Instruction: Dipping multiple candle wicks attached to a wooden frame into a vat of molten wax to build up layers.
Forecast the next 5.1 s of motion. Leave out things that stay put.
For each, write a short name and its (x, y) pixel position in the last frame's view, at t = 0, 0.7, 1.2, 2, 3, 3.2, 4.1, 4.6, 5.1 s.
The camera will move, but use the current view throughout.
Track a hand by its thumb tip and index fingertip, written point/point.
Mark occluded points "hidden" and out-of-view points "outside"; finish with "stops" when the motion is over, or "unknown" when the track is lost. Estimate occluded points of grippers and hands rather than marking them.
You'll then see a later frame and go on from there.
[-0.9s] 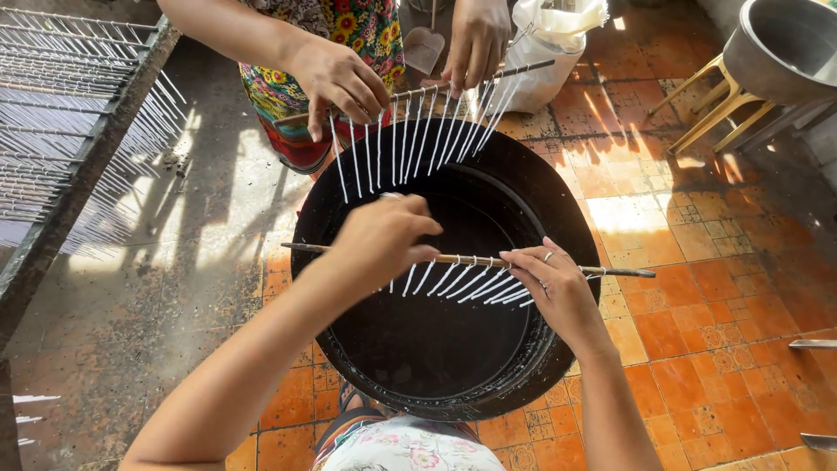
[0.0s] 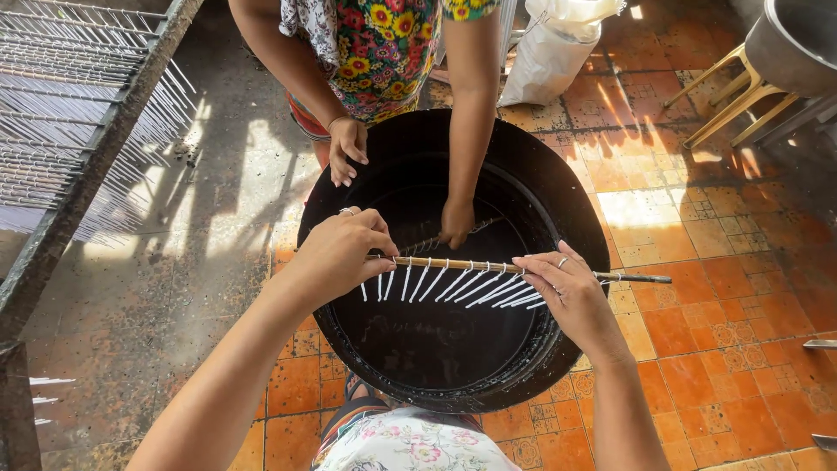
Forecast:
wooden stick with hanging white wicks: (477, 267) (491, 277) (488, 291) (451, 226) (433, 268) (439, 258) (501, 240) (495, 255) (492, 267)
left hand: (389, 267)/(391, 260) (452, 282)/(451, 272) (464, 296)/(465, 288) (435, 227)/(436, 232) (413, 275)/(423, 270) (416, 264)/(426, 265) (480, 244)/(477, 239) (477, 259)/(473, 254) (477, 272)/(473, 262)
right hand: (525, 272)/(513, 261) (533, 284)/(523, 273) (529, 299)/(520, 287) (510, 319)/(508, 302) (479, 342)/(475, 326) (481, 335)/(478, 317) (541, 253)/(535, 237) (538, 265)/(530, 250) (528, 273)/(521, 262)

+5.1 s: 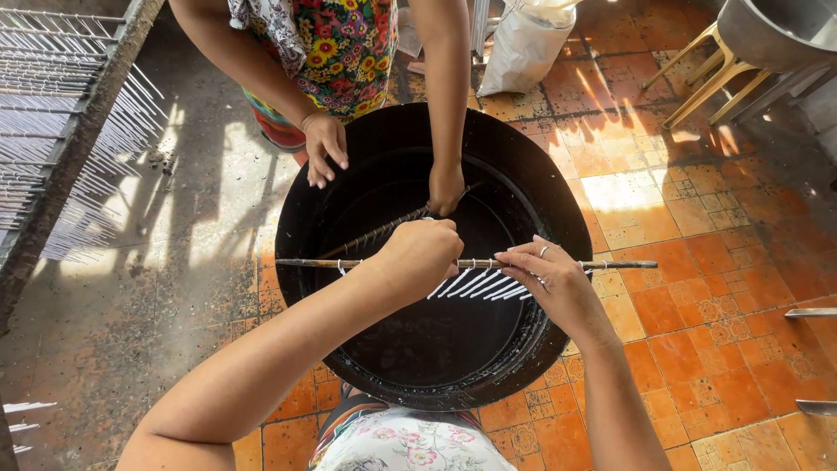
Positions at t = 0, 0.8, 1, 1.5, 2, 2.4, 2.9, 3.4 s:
wooden stick with hanging white wicks: (467, 264) (448, 325) (446, 334) (439, 270) (425, 244) (420, 273) (419, 233) (437, 202)
left hand: (452, 269)/(447, 260) (435, 330)/(430, 324) (434, 334)/(430, 340) (426, 267)/(427, 273) (405, 248)/(410, 249) (403, 280)/(412, 273) (400, 239)/(410, 237) (397, 209)/(416, 212)
right hand: (503, 269)/(495, 257) (509, 308)/(502, 285) (507, 323)/(501, 309) (497, 325)/(500, 340) (462, 316)/(470, 330) (462, 323)/(473, 339) (456, 326)/(464, 339) (522, 227)/(524, 198)

